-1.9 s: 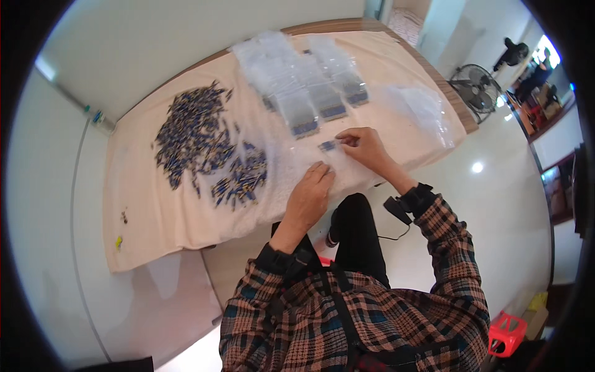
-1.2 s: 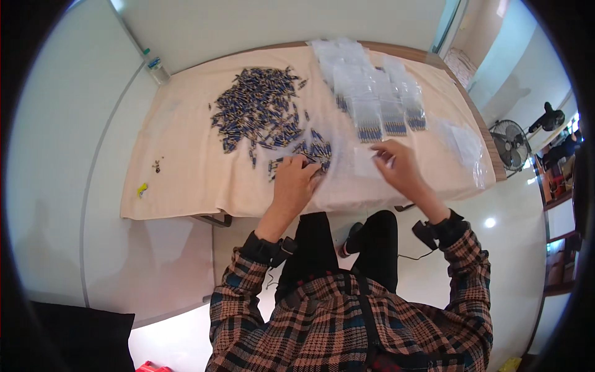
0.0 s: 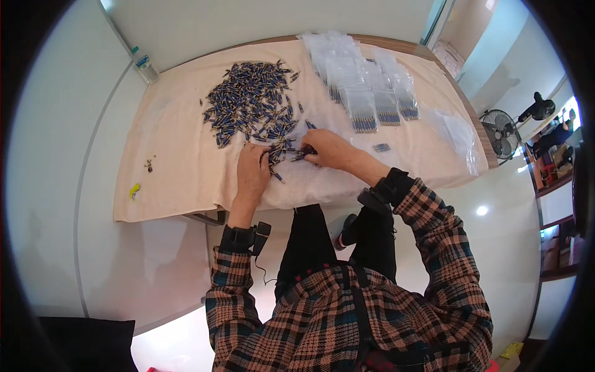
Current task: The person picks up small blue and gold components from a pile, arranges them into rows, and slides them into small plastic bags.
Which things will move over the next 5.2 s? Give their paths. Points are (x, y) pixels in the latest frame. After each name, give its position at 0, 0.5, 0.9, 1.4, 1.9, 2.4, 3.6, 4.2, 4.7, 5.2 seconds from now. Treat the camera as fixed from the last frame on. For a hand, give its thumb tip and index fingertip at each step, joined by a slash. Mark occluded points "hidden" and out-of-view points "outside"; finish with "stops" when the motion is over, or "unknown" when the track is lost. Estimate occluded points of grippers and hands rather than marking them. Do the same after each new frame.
bunch of blue and gold components: (306, 151) (309, 151) (311, 139) (309, 143) (311, 155) (330, 162) (385, 185) (390, 151) (381, 154) (376, 156)
left hand: (265, 153)/(267, 149) (266, 159)/(269, 154) (289, 150)/(291, 144) (303, 143)/(305, 140) (300, 143)/(305, 143) (327, 163)/(331, 163) (373, 187)/(376, 181) (362, 159)/(368, 151) (365, 163)/(369, 153) (363, 164)/(370, 154)
right hand: (308, 158)/(305, 148) (309, 157)/(307, 149) (311, 147)/(314, 150) (309, 148)/(308, 150) (322, 160)/(322, 152) (338, 166)/(336, 159) (396, 183)/(393, 181) (397, 147)/(394, 147) (389, 151)/(387, 152) (388, 158)/(387, 154)

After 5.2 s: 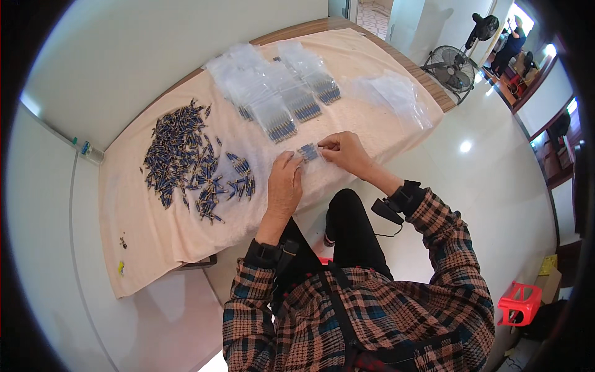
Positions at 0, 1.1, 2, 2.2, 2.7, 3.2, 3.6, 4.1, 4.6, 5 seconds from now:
left hand: (297, 170)/(300, 158) (291, 179)/(298, 171) (229, 189)/(228, 184) (229, 189)/(228, 185) (226, 189)/(225, 184) (229, 191)/(227, 184) (240, 191)/(241, 189) (230, 188)/(233, 186) (242, 188)/(243, 186) (252, 189)/(251, 188)
right hand: (322, 152)/(321, 148) (330, 151)/(331, 148) (255, 185)/(251, 187) (258, 185)/(251, 187) (261, 186)/(259, 183) (248, 189)/(253, 191) (247, 193)/(249, 197) (254, 183)/(248, 182) (254, 185)/(250, 180) (262, 181)/(258, 178)

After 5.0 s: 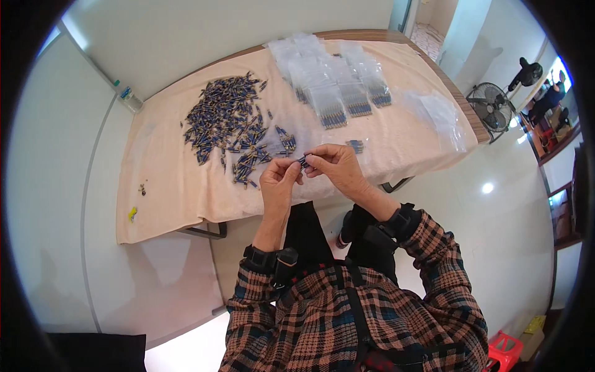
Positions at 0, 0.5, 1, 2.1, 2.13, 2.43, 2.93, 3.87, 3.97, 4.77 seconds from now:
bunch of blue and gold components: (304, 161) (333, 180) (381, 151) (369, 151) (369, 151) (359, 155) (357, 160) (351, 159) stops
left hand: (296, 164)/(294, 163) (325, 179)/(324, 180) (323, 168)/(324, 159) (325, 170)/(326, 163) (325, 170)/(326, 163) (325, 169)/(326, 163) (326, 169)/(327, 163) (325, 169)/(327, 163) (325, 170)/(326, 163) (335, 178)/(340, 169)
right hand: (308, 158)/(303, 155) (342, 177)/(337, 174) (389, 148)/(386, 147) (374, 147)/(371, 147) (373, 147)/(370, 147) (368, 153)/(365, 153) (366, 161)/(364, 157) (364, 163)/(367, 160) (364, 164)/(367, 160) (368, 169)/(366, 165)

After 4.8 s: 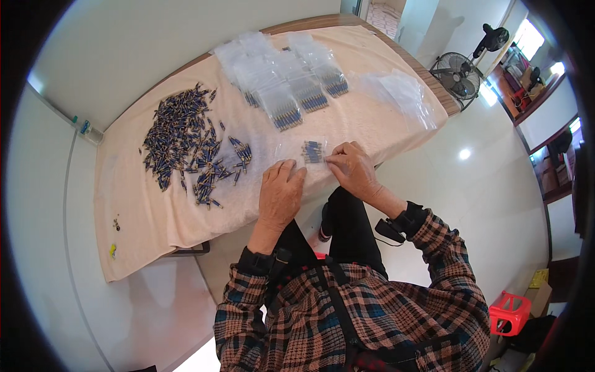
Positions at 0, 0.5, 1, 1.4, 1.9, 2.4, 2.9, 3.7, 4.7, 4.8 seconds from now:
single blue and gold component: hidden hidden hidden hidden (254, 147) (323, 143) (329, 162) (320, 164) stops
right hand: (333, 165)/(331, 161) (328, 163)/(330, 159) (332, 155)/(335, 151) (269, 144)/(269, 139) (255, 145)/(257, 139) (329, 142)/(328, 138) (337, 163)/(337, 161) (327, 167)/(327, 167) stops

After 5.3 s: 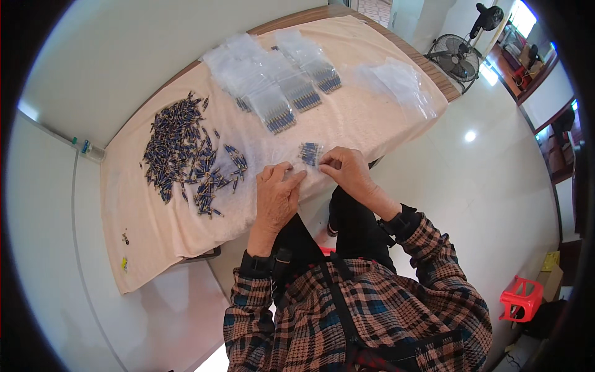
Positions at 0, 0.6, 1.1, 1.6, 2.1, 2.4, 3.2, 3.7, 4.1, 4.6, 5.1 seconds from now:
small clear plastic bag: (298, 158) (301, 153) (297, 162) (297, 166) (301, 171) (304, 172) (307, 176) (311, 177) stops
left hand: (296, 184)/(303, 174) (289, 162)/(290, 145) (283, 159)/(278, 140) (282, 149)/(280, 133) (283, 151)/(285, 141) (287, 156)/(288, 146) (291, 160)/(290, 158) (299, 164)/(291, 162) (307, 175)/(293, 159) (307, 184)/(293, 158) (301, 173)/(291, 160)
right hand: (322, 168)/(325, 163) (325, 163)/(326, 160) (317, 140)/(312, 137) (309, 144)/(296, 136) (305, 151)/(298, 145) (306, 151)/(301, 146) (308, 154)/(302, 152) (312, 159)/(307, 155) stops

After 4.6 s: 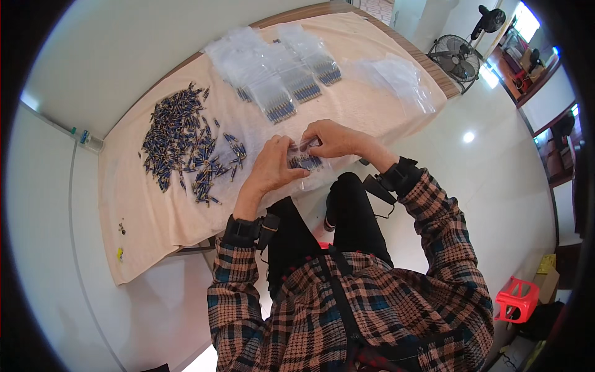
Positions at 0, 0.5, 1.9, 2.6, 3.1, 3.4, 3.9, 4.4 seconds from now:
small clear plastic bag: (310, 167) (310, 169) (290, 119) (283, 144) (293, 149) stops
left hand: (305, 174)/(292, 148) (300, 163)/(290, 150) (296, 149)/(298, 143) (291, 161)/(296, 156) (301, 166)/(304, 159) (300, 166)/(303, 157) (303, 169)/(301, 161) (304, 165)/(304, 163)
right hand: (312, 152)/(305, 145) (310, 153)/(306, 147) (292, 111)/(284, 101) (309, 151)/(303, 148) (312, 163)/(309, 161) (313, 159)/(310, 155) (309, 161)/(306, 159) (308, 163)/(307, 161)

